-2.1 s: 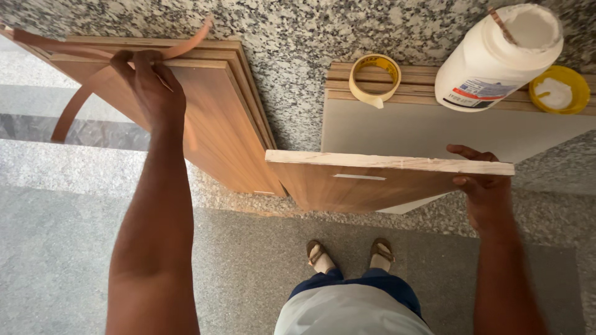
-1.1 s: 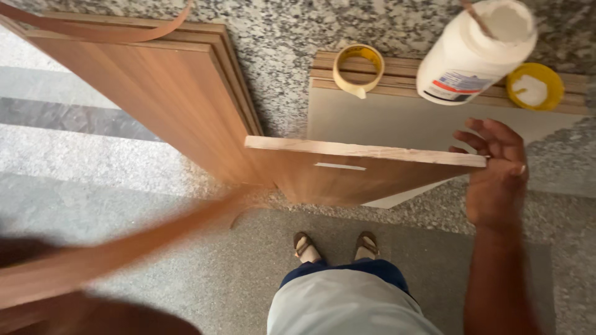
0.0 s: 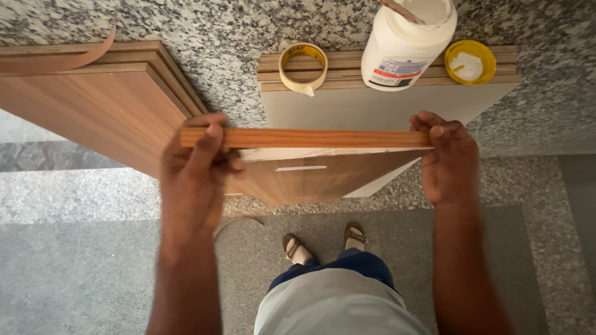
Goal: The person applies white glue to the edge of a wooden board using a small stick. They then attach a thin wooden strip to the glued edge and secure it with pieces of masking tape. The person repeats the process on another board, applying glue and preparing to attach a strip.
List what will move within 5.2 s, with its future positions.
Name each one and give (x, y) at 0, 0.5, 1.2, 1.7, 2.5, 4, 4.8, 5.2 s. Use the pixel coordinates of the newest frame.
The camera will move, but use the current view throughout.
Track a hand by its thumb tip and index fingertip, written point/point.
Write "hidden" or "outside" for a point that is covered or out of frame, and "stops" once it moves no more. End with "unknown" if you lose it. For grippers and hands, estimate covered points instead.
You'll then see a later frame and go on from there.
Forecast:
thin orange wood-grain edge strip: (309, 139) (309, 145) (314, 144) (315, 145) (318, 148) (318, 142) stops
left hand: (212, 126)/(222, 123) (194, 144)/(191, 143) (200, 147)/(197, 148) (204, 146)/(200, 149) (203, 149)/(197, 162) (291, 186)/(248, 135) (358, 195)/(351, 134) (238, 193)/(207, 141)
right hand: (438, 129)/(438, 130) (407, 128)/(420, 124) (438, 128)/(446, 115) (414, 149)/(417, 127) (425, 152)/(429, 133) (422, 146)/(428, 128) stops

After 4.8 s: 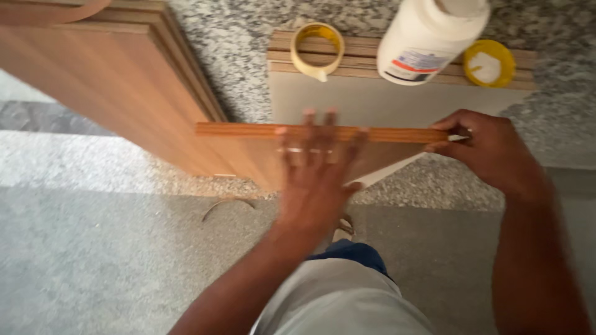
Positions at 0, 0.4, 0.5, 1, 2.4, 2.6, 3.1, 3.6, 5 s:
thin orange wood-grain edge strip: (324, 133) (324, 130) (323, 130) (321, 130) (325, 139) (325, 138) (322, 140) (316, 143) (261, 166)
wood-grain laminated board: (303, 162) (309, 159) (310, 159) (303, 160) (307, 164) (306, 165) (306, 166) (304, 168) (307, 174)
masking tape roll with yellow core: (317, 49) (317, 49) (317, 49) (317, 49) (317, 49) (317, 49) (317, 49) (296, 19) (216, 192)
left hand: (362, 190)/(363, 127) (239, 176)/(211, 119) (260, 176)/(239, 119) (430, 198)/(444, 130) (210, 146)/(212, 128) (211, 147)/(212, 125) (282, 94)/(292, 61) (287, 61)/(281, 45) (215, 177)/(231, 183)
right hand: (431, 147)/(437, 128) (432, 145)/(439, 128) (432, 144)/(439, 127) (431, 144)/(432, 126) (423, 156)/(430, 135) (423, 155)/(430, 135) (407, 158)/(414, 139) (310, 155)/(319, 136) (215, 114)/(228, 111)

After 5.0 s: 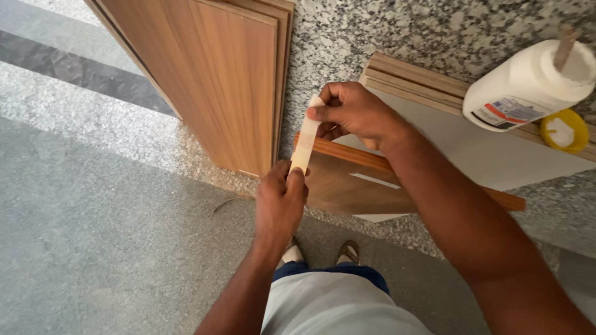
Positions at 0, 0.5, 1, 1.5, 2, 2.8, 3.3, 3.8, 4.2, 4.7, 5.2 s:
masking tape roll with yellow core: (294, 181) (300, 178) (301, 172) (302, 173) (331, 217) (323, 178) (320, 185) (318, 188) (318, 192) (331, 206) (344, 193)
left hand: (297, 168)/(306, 178) (301, 152)/(307, 177) (305, 145)/(308, 173) (303, 149)/(311, 171) (332, 197)/(340, 203) (327, 175)/(331, 193) (324, 166)/(329, 191) (322, 167)/(327, 191) (317, 167)/(327, 187) (336, 200)/(342, 205) (350, 192)/(355, 207)
right hand: (311, 112)/(319, 113) (304, 137)/(300, 145) (305, 144)/(321, 143) (303, 148)/(319, 133) (305, 149)/(320, 132) (338, 120)/(341, 128) (328, 139)/(330, 148) (328, 149)/(325, 145) (317, 167)/(336, 142) (323, 167)/(333, 132) (365, 141)/(366, 142)

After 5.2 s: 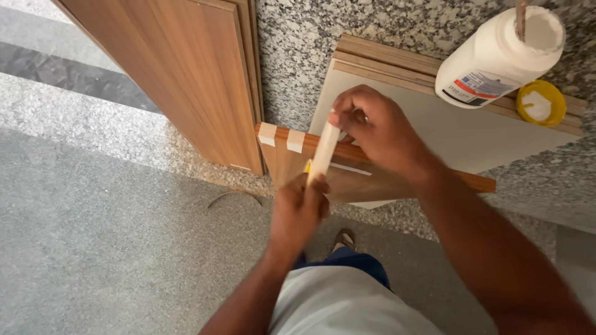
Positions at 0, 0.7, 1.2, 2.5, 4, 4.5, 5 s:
masking tape roll with yellow core: (314, 180) (314, 182) (315, 183) (318, 186) (346, 171) (347, 191) (343, 184)
left hand: (319, 178)/(326, 193) (316, 176)/(328, 191) (317, 160)/(324, 185) (314, 151)/(315, 171) (361, 184)/(361, 189) (356, 178)/(355, 195) (343, 177)/(352, 188)
right hand: (329, 124)/(333, 125) (324, 123)/(335, 124) (311, 146)/(309, 148) (313, 152)/(328, 133) (370, 149)/(365, 142) (364, 129)/(364, 132) (350, 124)/(358, 123)

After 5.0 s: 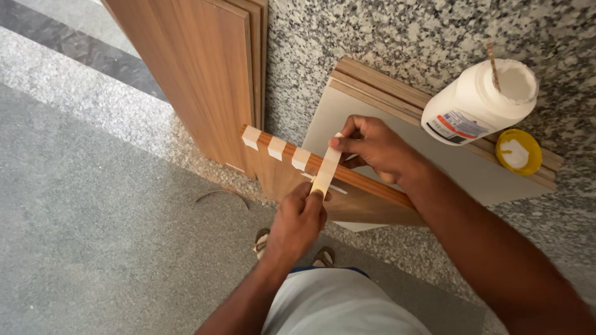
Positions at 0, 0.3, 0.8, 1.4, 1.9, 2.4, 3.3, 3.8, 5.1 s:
masking tape roll with yellow core: (316, 198) (317, 193) (319, 189) (316, 189) (323, 214) (347, 192) (338, 206) (339, 205) (371, 212)
left hand: (317, 192)/(325, 204) (321, 174)/(325, 197) (323, 170)/(327, 191) (314, 174)/(324, 191) (330, 211)/(332, 215) (355, 196)/(355, 211) (343, 191)/(345, 216) (338, 190)/(345, 210) (377, 219)/(383, 234)
right hand: (333, 142)/(341, 143) (327, 154)/(322, 160) (327, 168)/(337, 160) (318, 171)/(340, 155) (323, 171)/(337, 136) (371, 155)/(372, 160) (342, 165)/(334, 165) (343, 186)/(365, 175) (390, 169)/(391, 172)

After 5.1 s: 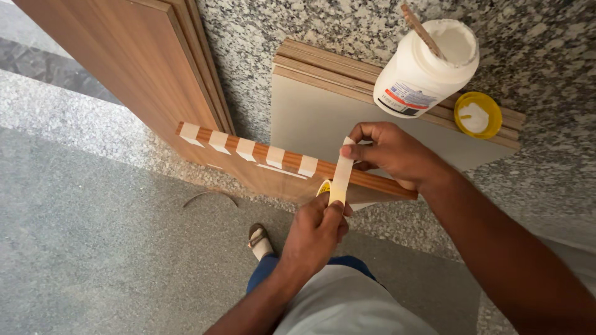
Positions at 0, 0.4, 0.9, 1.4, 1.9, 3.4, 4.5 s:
masking tape roll with yellow core: (332, 198) (330, 203) (328, 204) (345, 233) (358, 206) (352, 209) (382, 219)
left hand: (338, 204)/(347, 218) (335, 185)/(337, 213) (331, 182)/(336, 209) (341, 206)/(349, 223) (372, 226)/(379, 226) (359, 192)/(360, 215) (399, 225)/(401, 240)
right hand: (345, 150)/(349, 153) (336, 160)/(330, 165) (336, 173)/(339, 175) (328, 186)/(348, 169) (371, 195)/(369, 181) (364, 197)/(375, 179) (412, 179)/(411, 181)

